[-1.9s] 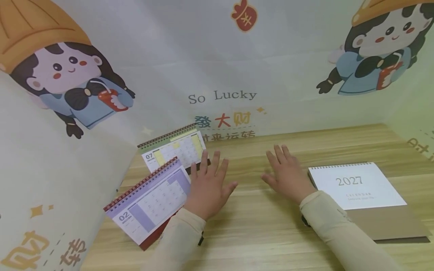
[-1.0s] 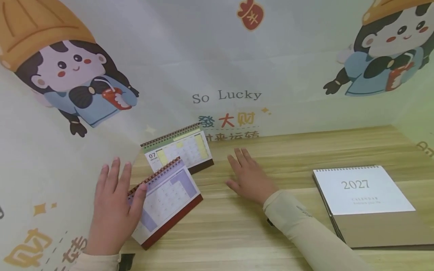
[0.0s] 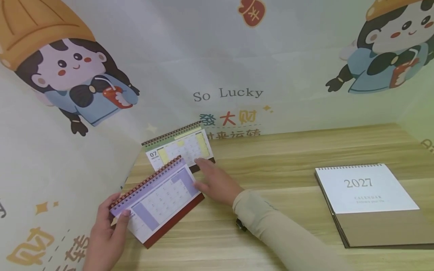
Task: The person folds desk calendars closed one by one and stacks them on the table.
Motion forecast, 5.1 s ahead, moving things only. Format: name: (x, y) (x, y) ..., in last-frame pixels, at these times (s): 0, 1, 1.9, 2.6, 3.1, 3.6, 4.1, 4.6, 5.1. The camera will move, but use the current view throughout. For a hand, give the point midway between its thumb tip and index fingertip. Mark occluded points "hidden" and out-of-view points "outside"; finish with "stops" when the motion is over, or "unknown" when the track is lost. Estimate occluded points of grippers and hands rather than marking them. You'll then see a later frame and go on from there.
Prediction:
left hand: (125, 194) (127, 199) (127, 196) (123, 196) (128, 202) (131, 204) (132, 200) (133, 195) (133, 189)
right hand: (192, 169) (187, 179) (188, 180) (187, 179) (187, 180) (187, 180) (189, 182) stops

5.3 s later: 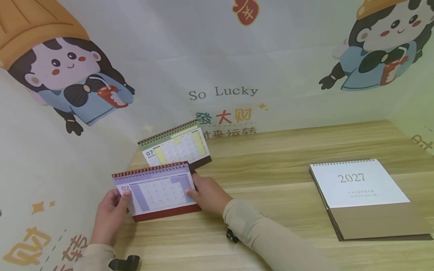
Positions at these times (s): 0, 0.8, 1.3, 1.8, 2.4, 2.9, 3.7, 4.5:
left hand: (130, 186) (132, 178) (134, 175) (135, 173) (135, 172) (135, 172) (137, 172) (138, 167)
right hand: (185, 183) (182, 188) (182, 195) (181, 197) (179, 198) (177, 199) (179, 203) (186, 195)

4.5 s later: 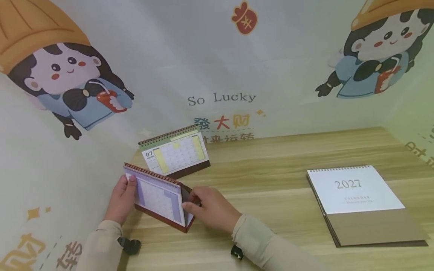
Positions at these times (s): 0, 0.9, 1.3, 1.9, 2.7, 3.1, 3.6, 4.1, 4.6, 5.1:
left hand: (136, 171) (136, 171) (136, 172) (136, 172) (136, 172) (136, 173) (122, 165) (79, 168) (122, 174) (135, 162)
right hand: (184, 200) (176, 186) (168, 178) stops

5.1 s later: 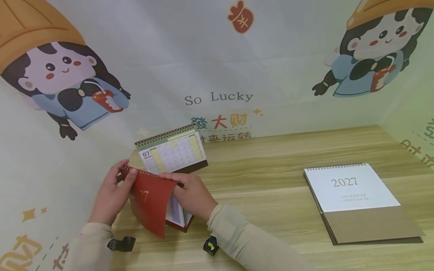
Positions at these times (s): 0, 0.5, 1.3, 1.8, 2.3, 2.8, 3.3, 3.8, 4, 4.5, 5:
red desk calendar with purple pages: (153, 198) (155, 197) (155, 198) (153, 196) (142, 182) (162, 173) (201, 174) (237, 185) (247, 189) (254, 190) (254, 197)
left hand: (132, 162) (135, 164) (135, 165) (133, 169) (118, 159) (133, 165) (174, 172) (199, 171) (211, 174) (219, 177) (219, 181)
right hand: (162, 177) (165, 180) (164, 186) (164, 186) (161, 172) (184, 150) (219, 145) (249, 153) (257, 157) (265, 164) (262, 171)

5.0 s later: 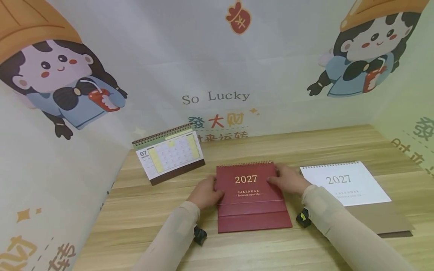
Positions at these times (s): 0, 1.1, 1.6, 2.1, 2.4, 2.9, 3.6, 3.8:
left hand: (217, 180) (234, 178) stops
right hand: (259, 170) (244, 170) (246, 174) stops

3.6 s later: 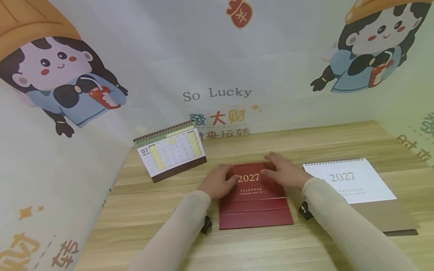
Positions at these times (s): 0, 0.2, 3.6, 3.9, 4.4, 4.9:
red desk calendar with purple pages: (254, 195) (254, 194) (352, 192) stops
left hand: (228, 171) (217, 178) (295, 177) (261, 169) (180, 153) (139, 149)
right hand: (255, 163) (265, 175) (352, 158) (332, 148) (283, 141) (225, 144)

